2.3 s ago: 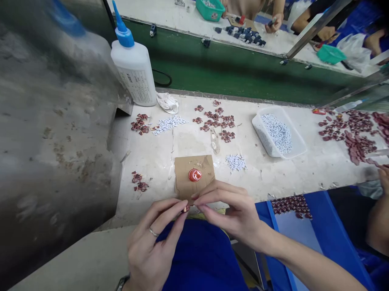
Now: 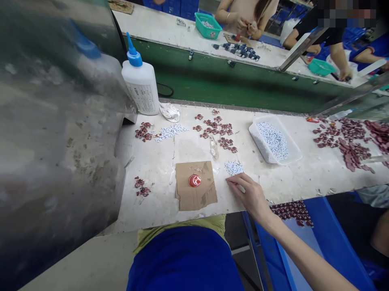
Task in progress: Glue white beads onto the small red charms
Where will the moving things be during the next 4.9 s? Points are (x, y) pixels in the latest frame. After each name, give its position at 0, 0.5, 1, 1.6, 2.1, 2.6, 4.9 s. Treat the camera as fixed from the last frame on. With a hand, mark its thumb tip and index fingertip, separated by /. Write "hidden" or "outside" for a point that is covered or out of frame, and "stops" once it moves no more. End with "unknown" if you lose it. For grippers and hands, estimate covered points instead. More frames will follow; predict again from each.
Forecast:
small red charm: hidden (160, 235) (181, 208) (178, 207) (187, 212) (185, 214) (154, 235)
tiny white bead: (227, 179) (226, 182) (203, 181) (199, 181) (194, 208) (192, 212) hidden
right hand: (231, 183)/(227, 182) (229, 183)/(227, 185) (209, 182)/(205, 183) (207, 184)/(202, 185) (199, 212)/(196, 213) (200, 218)/(192, 216) (230, 181)/(226, 182)

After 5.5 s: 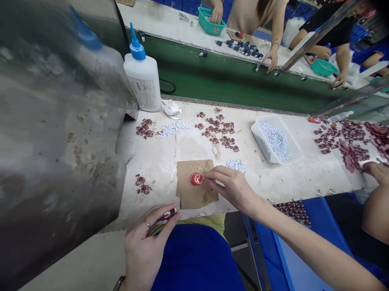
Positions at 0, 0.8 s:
small red charm: (170, 213) (191, 210)
tiny white bead: (202, 176) (198, 207)
left hand: (176, 214)/(174, 205) (189, 213)/(192, 206)
right hand: (208, 179)/(203, 179) (205, 211)/(200, 209)

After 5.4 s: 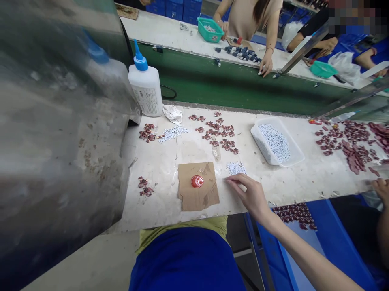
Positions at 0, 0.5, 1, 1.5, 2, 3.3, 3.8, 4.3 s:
small red charm: (193, 117) (193, 117) (193, 117) (193, 117) (193, 117) (193, 117) (193, 117) (180, 174)
small red charm: hidden hidden (166, 229) (193, 215) (196, 213) (215, 118) hidden hidden
tiny white bead: (226, 179) (203, 180) (206, 186) (199, 210) hidden hidden hidden hidden
right hand: (229, 181)/(226, 182) (208, 181)/(202, 182) (211, 188)/(207, 189) (206, 215)/(200, 213) (214, 224)/(194, 213) (212, 117)/(210, 115) (191, 118)/(193, 117) (187, 176)/(178, 160)

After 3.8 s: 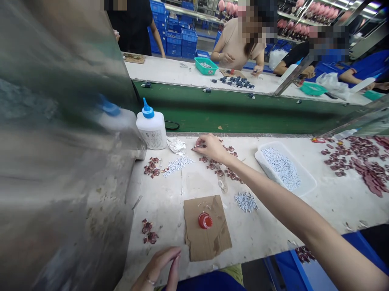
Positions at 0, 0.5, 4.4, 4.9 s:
small red charm: (197, 147) (191, 233) hidden hidden
tiny white bead: hidden hidden (245, 214) (216, 224)
right hand: (195, 148)/(197, 147) (199, 236)/(189, 224) (250, 218)/(244, 217) (223, 226)/(218, 227)

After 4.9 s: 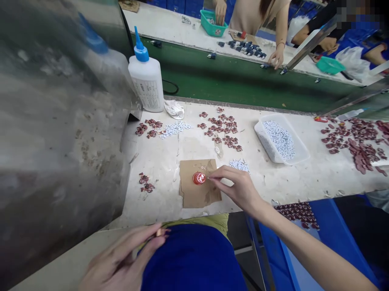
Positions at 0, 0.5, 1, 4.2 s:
small red charm: hidden (177, 215) (193, 212) hidden
bunch of beaded red charms: (222, 127) (222, 127) (222, 127) (212, 86)
tiny white bead: (207, 178) (203, 177) (200, 209) hidden
right hand: (214, 179)/(209, 180) (210, 179)/(204, 181) (204, 213)/(201, 212) (208, 96)/(202, 90)

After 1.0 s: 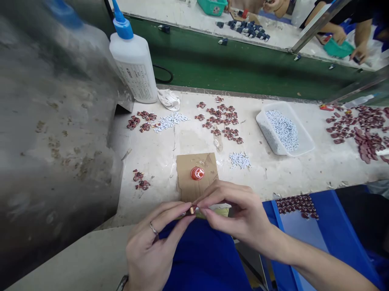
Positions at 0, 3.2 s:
bunch of beaded red charms: (222, 118) (209, 72)
right hand: (202, 213)/(198, 213) (206, 85)/(199, 78)

